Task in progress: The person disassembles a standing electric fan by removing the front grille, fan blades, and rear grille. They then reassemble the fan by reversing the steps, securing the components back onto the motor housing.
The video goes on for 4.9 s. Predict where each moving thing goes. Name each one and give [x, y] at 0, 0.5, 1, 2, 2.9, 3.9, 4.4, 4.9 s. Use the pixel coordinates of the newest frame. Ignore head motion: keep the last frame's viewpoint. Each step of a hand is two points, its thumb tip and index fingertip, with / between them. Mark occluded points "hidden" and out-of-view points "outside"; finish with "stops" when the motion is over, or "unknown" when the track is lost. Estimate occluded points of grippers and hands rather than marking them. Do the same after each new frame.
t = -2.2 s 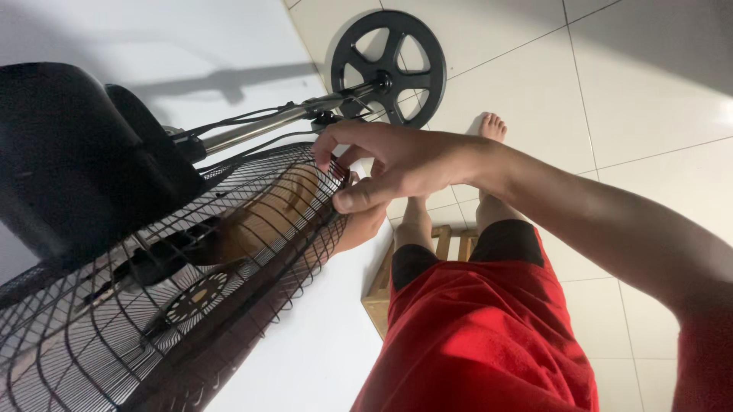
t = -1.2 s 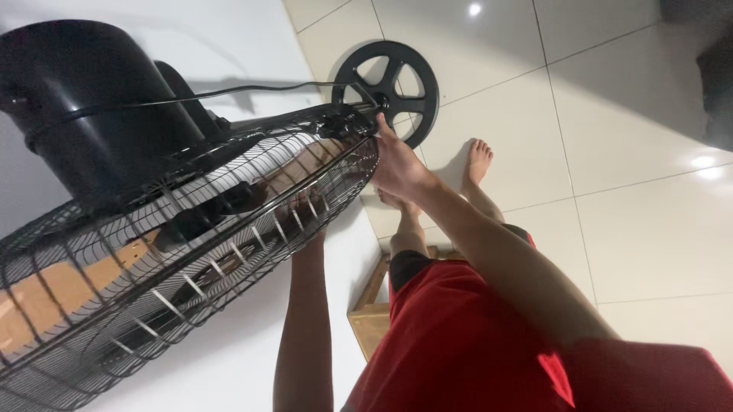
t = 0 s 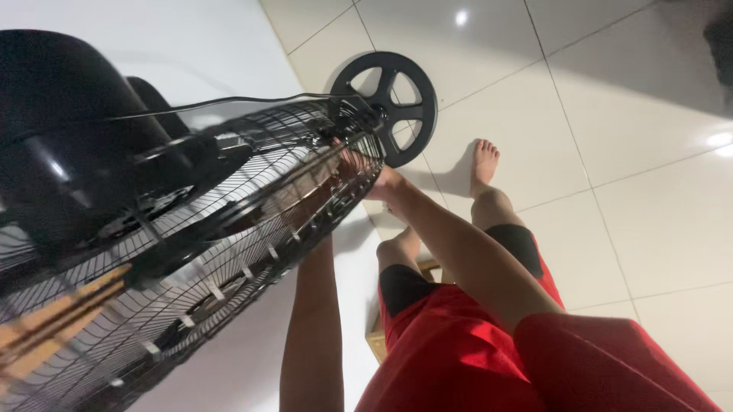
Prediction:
black standing fan with orange blades: [189, 235] [155, 192] [150, 186] [149, 194] [263, 148] [188, 259] [179, 267] [154, 370]
left hand: [290, 184]/[310, 166] [278, 156]/[300, 137] [301, 153]/[316, 141] [286, 150]/[301, 127] [223, 205]/[238, 185] [229, 233]/[243, 219] [216, 246]/[243, 218] [130, 324]/[148, 271]
right hand: [333, 153]/[318, 154] [337, 127]/[317, 140] [323, 141]/[317, 147] [344, 135]/[327, 150] [398, 168]/[373, 159] unknown

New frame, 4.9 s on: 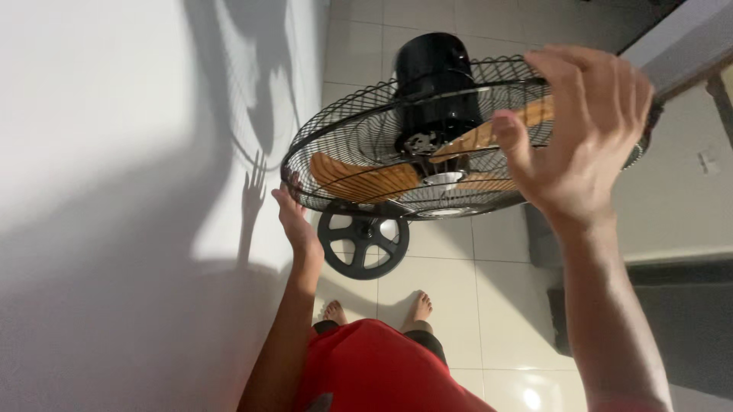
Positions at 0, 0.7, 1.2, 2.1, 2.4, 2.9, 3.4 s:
black standing fan with orange blades: [441, 149] [439, 145] [441, 140] [400, 156] [421, 188] stops
left hand: [276, 193]/[285, 178] [289, 186]/[282, 165] [282, 194]/[261, 168] [346, 236]/[323, 226] [497, 223]/[438, 196] [526, 278]/[493, 280] [572, 339]/[546, 347]
right hand: [511, 120]/[542, 70] [506, 114]/[542, 69] [667, 143]/[649, 83] [620, 110]/[545, 111] [656, 123]/[562, 93] [658, 138]/[562, 132] [678, 304]/[658, 312]

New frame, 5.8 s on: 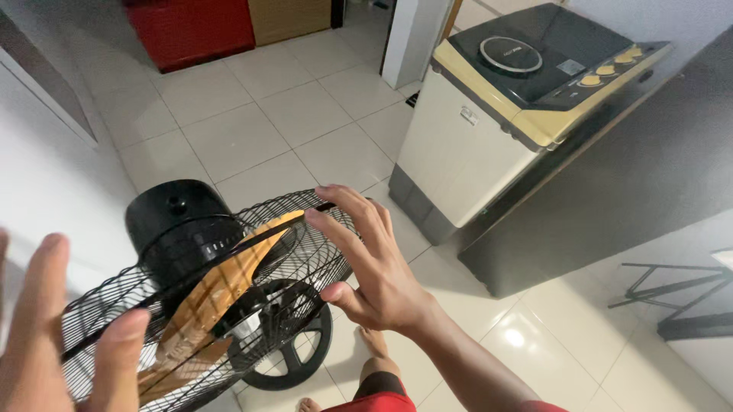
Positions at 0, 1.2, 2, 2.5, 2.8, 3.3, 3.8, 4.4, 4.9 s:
black standing fan with orange blades: [212, 298] [203, 316] [229, 303] [234, 287] [236, 294] [245, 280] [251, 279] [242, 267] [244, 272]
left hand: [153, 304]/[84, 247] [105, 332]/[74, 310] [156, 319]/[126, 295] [171, 303]/[136, 279] [166, 314]/[133, 291] [179, 303]/[148, 281] [184, 299]/[154, 283] [159, 299]/[133, 282] [165, 302]/[143, 287]
right hand: [324, 292]/[319, 210] [298, 370]/[321, 270] [377, 301]/[391, 266] [383, 301]/[397, 264] [375, 290]/[373, 287] [283, 369]/[267, 334] [407, 271]/[381, 267] [381, 302]/[389, 268] [299, 369]/[331, 283]

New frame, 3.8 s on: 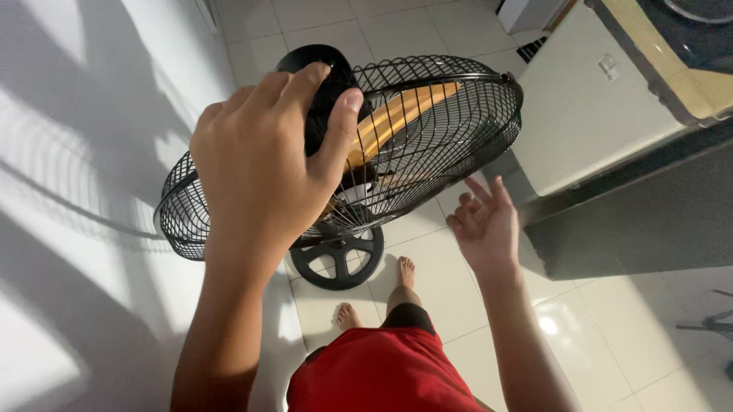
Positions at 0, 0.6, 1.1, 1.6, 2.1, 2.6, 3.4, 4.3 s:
black standing fan with orange blades: [344, 154] [338, 140] [338, 147] [343, 150] [328, 145] stops
left hand: [353, 91]/[318, 78] [336, 79]/[307, 66] [335, 89]/[308, 79] [339, 93]/[311, 77] [264, 112]/[236, 57] [316, 258]/[304, 259] [442, 128]/[401, 94] [437, 170]/[418, 170]
right hand: [500, 180]/[466, 178] [453, 215]/[467, 185] [400, 223]/[441, 157] [440, 228]/[466, 207] [450, 200]/[464, 189] [510, 78]/[503, 64] [518, 84]/[497, 23] [503, 93]/[479, 47]

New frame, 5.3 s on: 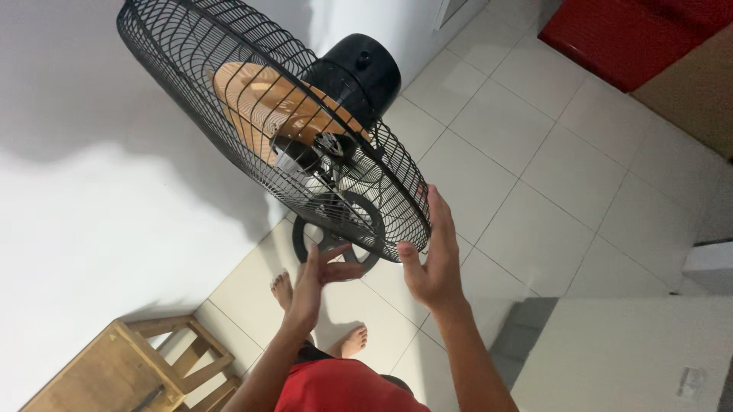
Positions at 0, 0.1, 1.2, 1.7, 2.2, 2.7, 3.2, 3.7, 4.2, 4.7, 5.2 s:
black standing fan with orange blades: [298, 128] [298, 129] [312, 130] [315, 133] [315, 133] [310, 134] [306, 134] [305, 131] [298, 129] [298, 132] [305, 135]
left hand: [310, 244]/[343, 242] [300, 242]/[332, 235] [315, 260]/[339, 244] [204, 180]/[200, 132] [294, 228]/[295, 211] [306, 261]/[326, 230] [203, 173]/[231, 147] [214, 175]/[227, 171] [315, 255]/[327, 240] [323, 269]/[346, 243] [137, 134]/[159, 101]

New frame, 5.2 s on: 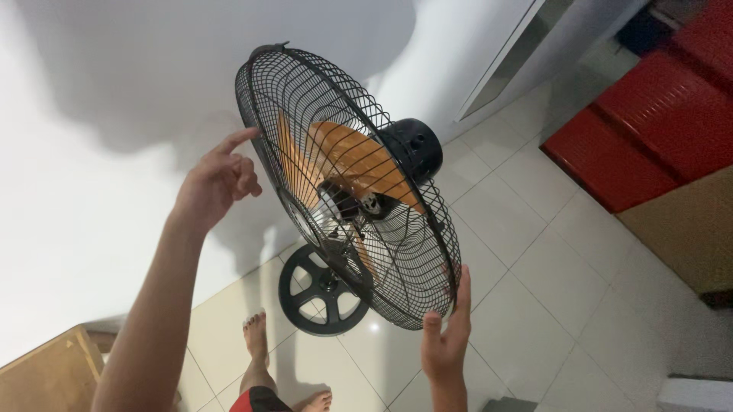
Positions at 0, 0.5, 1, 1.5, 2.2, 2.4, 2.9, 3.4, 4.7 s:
black standing fan with orange blades: [355, 189] [351, 180] [353, 187] [357, 184] [354, 179] [348, 173] [342, 172] [347, 174] [338, 165]
left hand: [236, 158]/[260, 136] [297, 254]/[314, 246] [372, 332]/[363, 289] [372, 311]/[376, 293] [246, 175]/[271, 173] [262, 207]/[283, 206] [310, 276]/[332, 269] [345, 302]/[358, 279] [281, 248]/[304, 233]
right hand: [433, 312]/[466, 273] [432, 307]/[466, 266] [430, 309]/[466, 266] [434, 313]/[466, 267] [431, 303]/[467, 266] [431, 297]/[463, 262] [429, 296]/[458, 259] [425, 297]/[458, 258] [422, 293]/[455, 255]

